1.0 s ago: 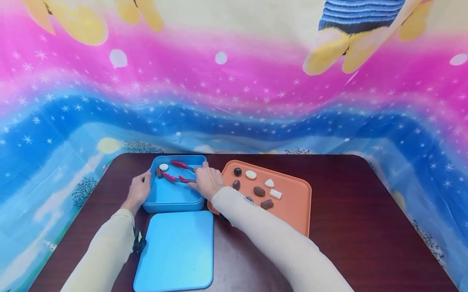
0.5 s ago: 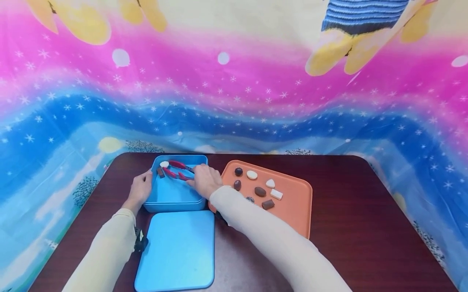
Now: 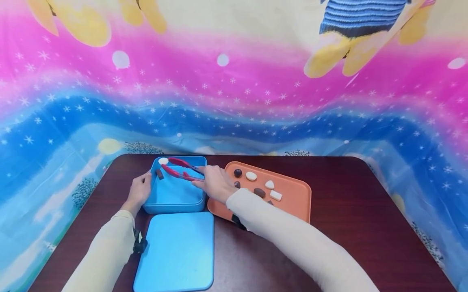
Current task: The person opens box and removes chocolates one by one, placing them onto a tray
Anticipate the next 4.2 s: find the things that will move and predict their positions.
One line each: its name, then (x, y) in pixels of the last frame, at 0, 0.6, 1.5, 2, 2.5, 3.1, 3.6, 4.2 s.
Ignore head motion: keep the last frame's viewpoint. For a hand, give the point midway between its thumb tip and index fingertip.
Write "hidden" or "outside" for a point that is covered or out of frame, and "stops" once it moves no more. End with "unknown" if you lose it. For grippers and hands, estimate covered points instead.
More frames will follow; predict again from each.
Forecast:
red-tipped metal tongs: (190, 173) (204, 181) (257, 201) (286, 206) (309, 207) (319, 209) (323, 201) (306, 201)
round white chocolate: (163, 161) (171, 169) (224, 182) (250, 183) (273, 182) (288, 188) stops
right hand: (195, 176) (211, 185) (269, 207) (297, 214) (318, 213) (330, 217) (333, 208) (315, 208)

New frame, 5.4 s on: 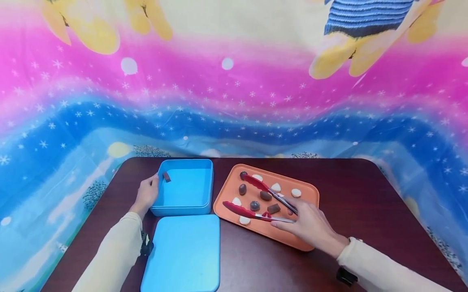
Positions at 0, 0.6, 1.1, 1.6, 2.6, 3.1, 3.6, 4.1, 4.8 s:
red-tipped metal tongs: (268, 206) (253, 201) (238, 196) (227, 192) (208, 186) (200, 184) (195, 183) stops
right hand: (276, 210) (258, 206) (246, 205) (235, 201) (216, 188) (206, 184) (201, 184) stops

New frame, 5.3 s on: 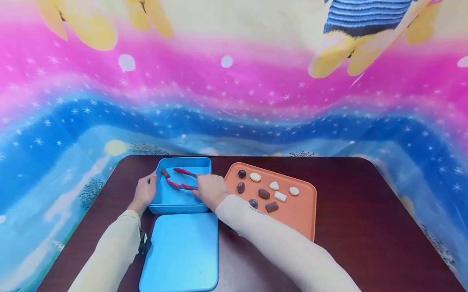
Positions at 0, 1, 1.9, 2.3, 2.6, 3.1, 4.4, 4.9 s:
red-tipped metal tongs: (191, 182) (191, 178) (205, 188) (221, 193) (231, 198) (247, 201) (297, 222) (310, 233)
rectangular brown chocolate: (165, 174) (167, 169) (170, 174) (185, 178) (195, 180) (211, 181) (260, 201) (267, 214)
right hand: (197, 188) (197, 185) (212, 192) (229, 199) (241, 203) (260, 208) (311, 231) (322, 241)

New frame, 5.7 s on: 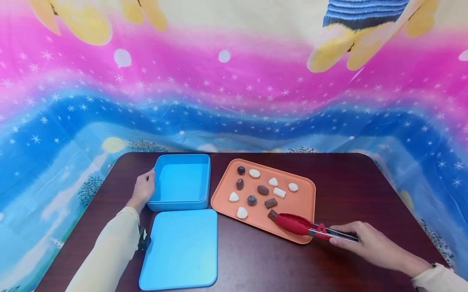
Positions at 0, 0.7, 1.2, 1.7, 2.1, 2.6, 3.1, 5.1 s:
red-tipped metal tongs: (317, 230) (325, 225) (328, 214) (332, 199) (336, 194) (348, 188) (354, 189) (352, 200)
right hand: (331, 236) (338, 228) (342, 220) (346, 208) (349, 201) (362, 197) (367, 200) (359, 217)

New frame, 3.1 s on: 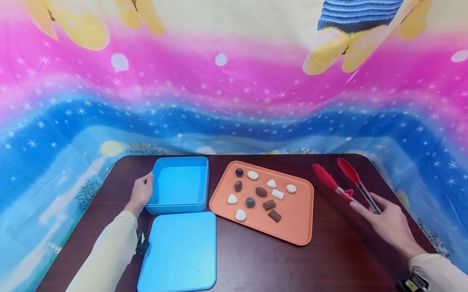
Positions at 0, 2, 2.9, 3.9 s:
red-tipped metal tongs: (352, 190) (350, 200) stops
right hand: (365, 200) (357, 217) stops

